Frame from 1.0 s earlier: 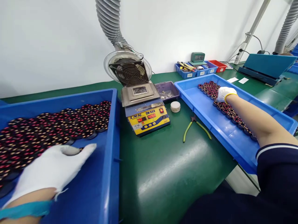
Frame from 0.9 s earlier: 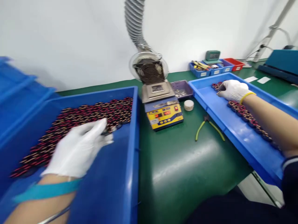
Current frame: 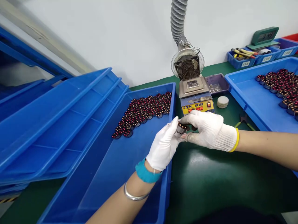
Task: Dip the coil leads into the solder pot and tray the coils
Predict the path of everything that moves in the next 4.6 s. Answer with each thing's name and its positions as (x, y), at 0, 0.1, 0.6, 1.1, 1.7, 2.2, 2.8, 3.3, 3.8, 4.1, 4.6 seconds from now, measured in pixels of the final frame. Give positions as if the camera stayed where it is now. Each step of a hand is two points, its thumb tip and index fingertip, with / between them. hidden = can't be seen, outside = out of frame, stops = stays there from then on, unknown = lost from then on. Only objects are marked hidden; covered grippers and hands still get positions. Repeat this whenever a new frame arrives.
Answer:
black coil with red and yellow windings: (182, 127) (183, 128) (174, 124) (184, 131) (187, 123) (187, 123) (186, 124) (192, 79) (191, 76) (191, 77) (184, 86)
left hand: (177, 119)/(183, 120) (179, 122)/(185, 123) (181, 126)/(175, 118) (190, 135)/(183, 124) (185, 133)/(179, 138) (173, 126)/(173, 136) (168, 120)/(176, 134) (200, 144)/(198, 149) (201, 149)/(200, 148) (201, 150)/(200, 148) (184, 130)/(186, 124)
right hand: (182, 137)/(181, 124) (185, 135)/(181, 124) (192, 126)/(186, 120) (190, 130)/(184, 123) (192, 125)/(184, 114) (190, 126)/(184, 116) (187, 128)/(183, 115) (196, 81)/(191, 72) (194, 77)/(191, 72) (194, 78)/(190, 74) (184, 86)/(182, 79)

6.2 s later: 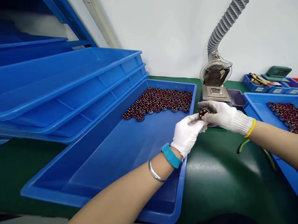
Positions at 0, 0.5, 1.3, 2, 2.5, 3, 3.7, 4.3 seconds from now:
black coil with red and yellow windings: (204, 114) (207, 118) (216, 88) (225, 82) (277, 118) hidden hidden hidden
black coil with red and yellow windings: hidden hidden hidden hidden hidden hidden (208, 124) (210, 130)
left hand: (208, 120)/(205, 116) (205, 120)/(204, 118) (210, 120)/(208, 118) (163, 111)/(144, 106) unknown
right hand: (203, 118)/(198, 107) (206, 118)/(203, 120) (218, 88)/(217, 86) (224, 82)/(224, 84) (276, 119)/(275, 119) (281, 115)/(285, 112) (211, 135)/(208, 125) (217, 129)/(220, 135)

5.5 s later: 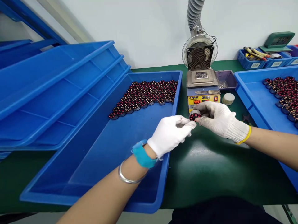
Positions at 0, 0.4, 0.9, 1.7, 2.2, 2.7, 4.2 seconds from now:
black coil with red and yellow windings: (195, 116) (196, 116) (195, 112) (194, 111) (195, 111) (196, 112) (200, 66)
left hand: (193, 125)/(190, 127) (191, 115)/(188, 126) (193, 130)/(194, 125) (200, 122)/(192, 120) (193, 116)/(189, 123) (186, 112)/(187, 120) (202, 130)/(200, 126)
right hand: (196, 120)/(193, 112) (194, 120)/(193, 114) (196, 112)/(197, 111) (194, 112)/(195, 110) (195, 115)/(194, 110) (195, 114)/(194, 107) (201, 67)/(202, 64)

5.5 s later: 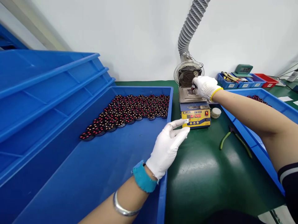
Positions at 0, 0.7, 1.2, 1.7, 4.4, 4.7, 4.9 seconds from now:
black coil with red and yellow windings: (194, 88) (178, 118) (188, 103) (192, 87) hidden hidden hidden
right hand: (196, 90)/(195, 85) (178, 119)/(175, 108) (187, 104)/(185, 101) (192, 88)/(192, 86) (244, 98)/(245, 97) (197, 140)/(192, 133) (187, 150)/(179, 138)

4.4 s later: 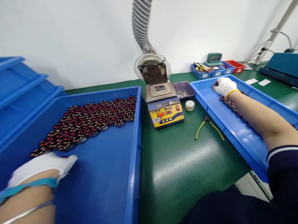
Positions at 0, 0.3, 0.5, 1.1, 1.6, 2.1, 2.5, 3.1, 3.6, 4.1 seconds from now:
black coil with red and yellow windings: hidden hidden (118, 133) (149, 135) (144, 135) (151, 137) (155, 134) (155, 133) (156, 130) (157, 126)
right hand: (213, 88)/(215, 86) (161, 142)/(157, 135) (152, 154)/(141, 144) (154, 146)/(153, 131) (158, 150)/(149, 141) (159, 135)/(155, 130) (158, 136)/(151, 127) (157, 135)/(152, 127) (157, 132)/(153, 124) (159, 127)/(155, 120)

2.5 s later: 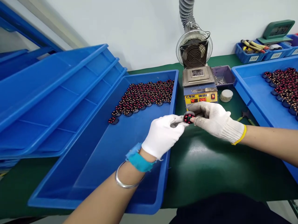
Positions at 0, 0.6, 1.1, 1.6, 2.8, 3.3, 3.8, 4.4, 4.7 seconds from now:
black coil with red and yellow windings: (189, 118) (189, 117) (191, 114) (191, 110) (198, 59) (184, 87) (181, 109) (194, 57) (194, 63)
left hand: (184, 125)/(185, 122) (183, 117)/(176, 126) (189, 126)/(181, 138) (191, 121)/(183, 137) (201, 140)/(198, 139) (190, 118)/(187, 110) (183, 115)/(181, 109) (187, 115)/(186, 111) (189, 117)/(188, 112)
right hand: (191, 120)/(186, 110) (191, 119)/(187, 110) (192, 116)/(188, 107) (194, 111)/(191, 103) (200, 65)/(199, 60) (183, 87)/(184, 79) (178, 108)/(176, 108) (201, 57)/(199, 57) (197, 64)/(197, 62)

